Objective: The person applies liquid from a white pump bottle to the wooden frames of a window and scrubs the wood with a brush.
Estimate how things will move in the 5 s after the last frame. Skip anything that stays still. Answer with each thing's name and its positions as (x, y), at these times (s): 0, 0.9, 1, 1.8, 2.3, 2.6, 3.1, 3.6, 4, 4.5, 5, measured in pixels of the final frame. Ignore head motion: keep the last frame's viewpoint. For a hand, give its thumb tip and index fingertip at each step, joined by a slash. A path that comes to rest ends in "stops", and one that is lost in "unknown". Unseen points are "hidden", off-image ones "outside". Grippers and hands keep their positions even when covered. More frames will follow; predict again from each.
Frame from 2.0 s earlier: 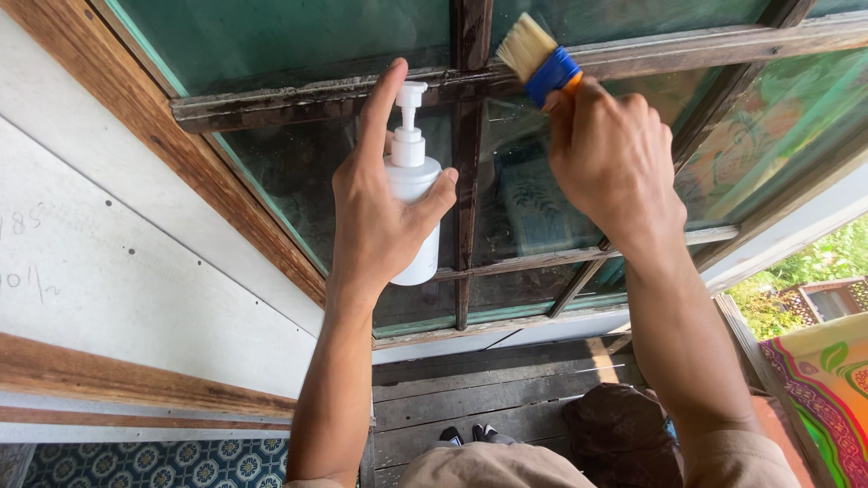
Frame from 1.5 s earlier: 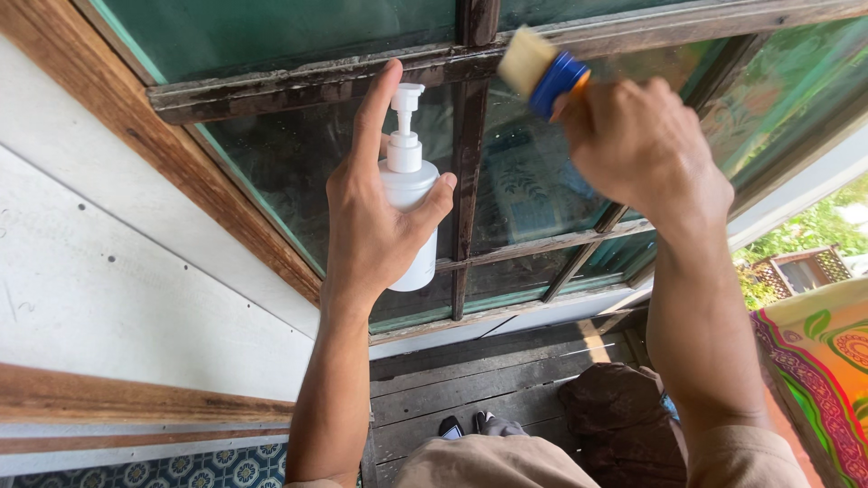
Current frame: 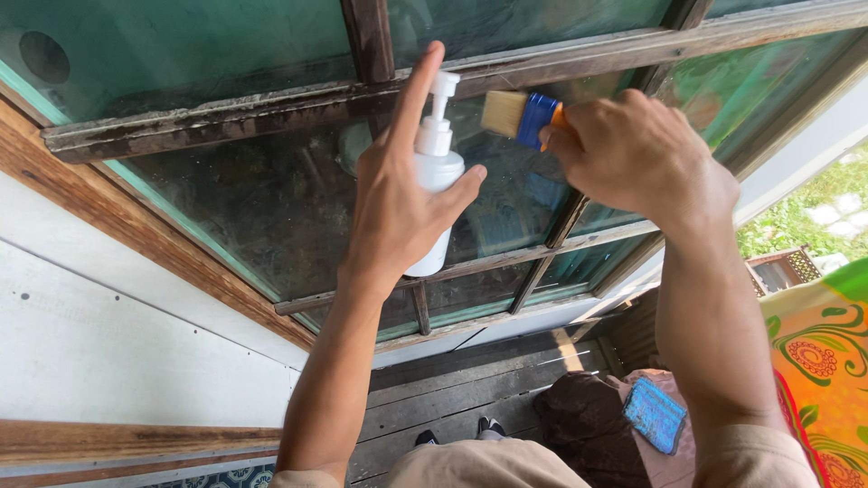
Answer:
white pump bottle: (435, 176) (580, 114) (586, 110) (582, 125) (588, 124) (578, 129) (588, 141) (641, 120) (721, 84) (773, 70) (755, 102)
blue and orange paintbrush: (541, 122) (642, 52) (620, 86) outside (654, 49) (708, 16) (707, 55) (732, 67) (750, 76) (761, 68) outside
left hand: (482, 175)/(429, 52) (609, 117)/outside (610, 110)/outside (611, 121)/outside (616, 120)/(611, 4) (610, 127)/(600, 6) (622, 139)/(617, 20) (675, 121)/outside (754, 81)/outside (799, 65)/outside (804, 90)/outside
right hand: (557, 128)/(590, 143) (671, 39)/(684, 96) (629, 84)/(647, 114) (720, 5)/(735, 50) (699, 44)/(714, 71) (741, 20)/(739, 33) (737, 57)/(757, 77) unknown

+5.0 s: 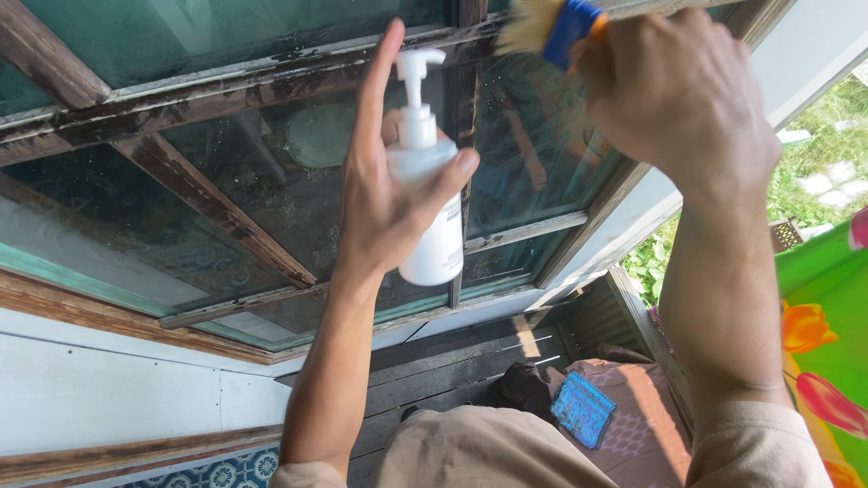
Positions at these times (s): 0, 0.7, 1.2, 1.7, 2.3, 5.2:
white pump bottle: (423, 174) (448, 216) (473, 220) (503, 134) (503, 97) (585, 94)
blue and orange paintbrush: (574, 34) (572, 31) (604, 7) (577, 62) (594, 4) (671, 43)
left hand: (474, 160)/(386, 48) (471, 196)/(422, 134) (479, 198)/(438, 146) (550, 131)/outside (554, 88)/outside (633, 100)/(618, 9)
right hand: (585, 70)/(610, 99) (601, 57)/(628, 89) (624, 20)/(648, 60) (607, 65)/(633, 91) (635, 12)/(622, 17) (720, 39)/(714, 47)

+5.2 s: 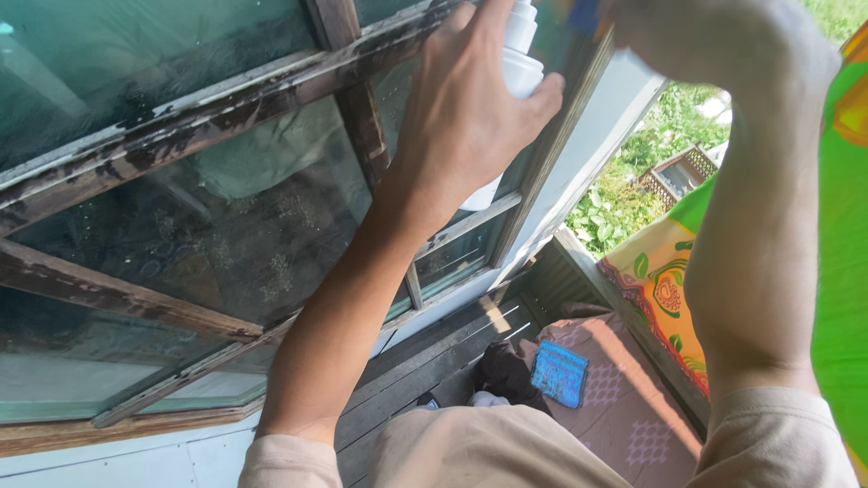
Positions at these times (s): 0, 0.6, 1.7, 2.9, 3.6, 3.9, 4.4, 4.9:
white pump bottle: (515, 81) (561, 43) (575, 42) (593, 23) (570, 8) outside (541, 11) (516, 27)
blue and orange paintbrush: (586, 14) outside outside outside outside outside outside outside
left hand: (563, 79)/outside (584, 40)/outside (598, 42)/outside (630, 17)/outside outside outside outside (551, 11)/outside
right hand: (631, 3)/(627, 10) outside/(631, 2) outside outside outside outside/(639, 5) outside outside/(623, 20)

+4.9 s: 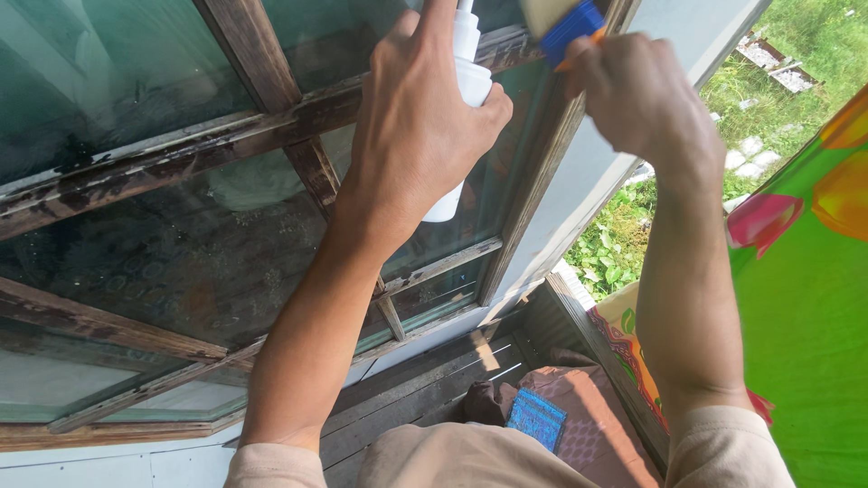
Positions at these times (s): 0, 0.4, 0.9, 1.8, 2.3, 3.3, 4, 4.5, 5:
white pump bottle: (468, 91) (483, 67) (449, 92) (400, 183) (349, 201) (310, 234) (380, 148) (422, 89) (334, 163)
blue and orange paintbrush: (574, 33) (536, 27) (533, 33) (526, 44) (496, 53) (595, 90) (543, 24) (486, 40) hidden
left hand: (501, 79)/outside (510, 61)/outside (487, 77)/outside (448, 179)/(383, 39) (403, 201)/(319, 77) (365, 234)/(271, 122) (413, 146)/(357, 21) (440, 81)/(409, 8) (375, 141)/(287, 40)
right hand: (597, 34)/(584, 82) (546, 49)/(564, 65) unknown

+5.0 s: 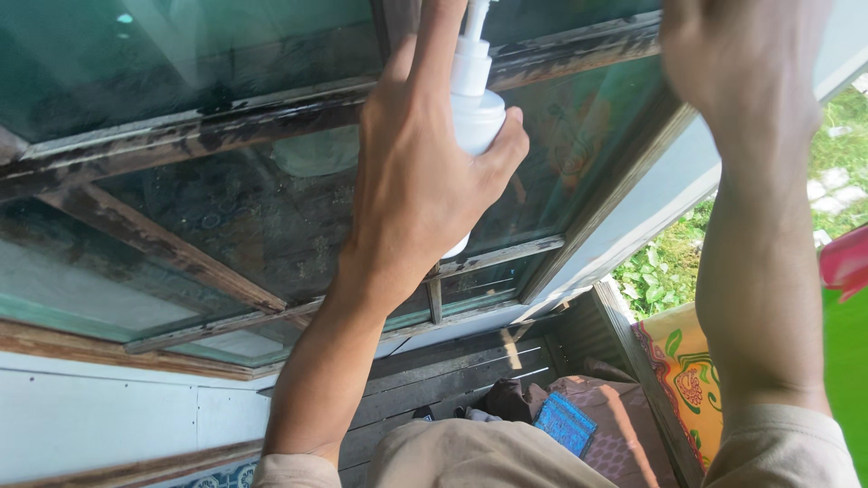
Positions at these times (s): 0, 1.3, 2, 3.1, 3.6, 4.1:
white pump bottle: (473, 127) (450, 149) (430, 143) (417, 138) (390, 103) (387, 52)
blue and orange paintbrush: hidden outside outside hidden outside (488, 9)
left hand: (514, 112)/outside (491, 137)/(429, 16) (477, 128)/(392, 19) (464, 115)/(385, 11) (438, 79)/(374, 1) (440, 33)/outside
right hand: (663, 15)/(680, 28) outside (628, 3)/(631, 14) unknown

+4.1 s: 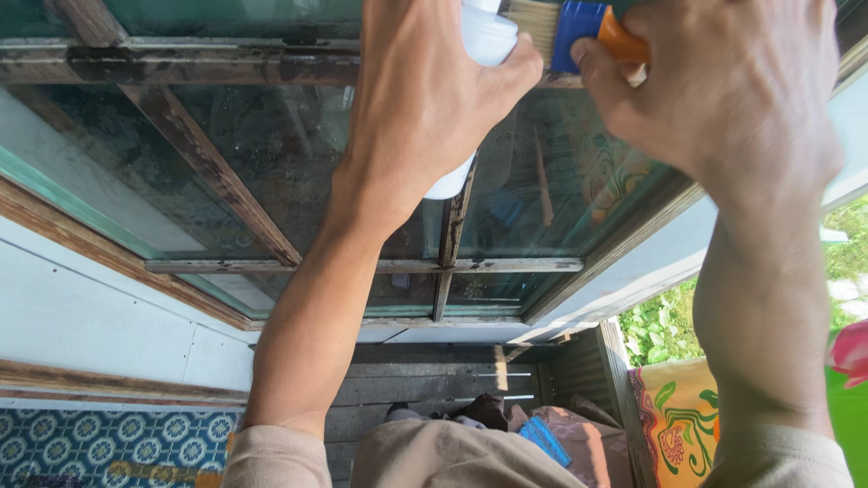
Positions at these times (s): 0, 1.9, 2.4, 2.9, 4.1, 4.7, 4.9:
white pump bottle: (480, 54) (365, 66) (341, 67) (236, 124) (184, 156) (196, 159) (197, 157)
blue and orange paintbrush: (582, 37) (443, 18) (440, 25) (438, 31) (378, 55) (409, 49) (416, 51)
left hand: (534, 48)/outside (406, 60)/outside (379, 60)/outside (304, 129)/outside (190, 143)/(214, 118) (228, 172)/(211, 111) (233, 166)/(203, 93)
right hand: (622, 63)/(648, 47) (478, 23)/(507, 16) unknown

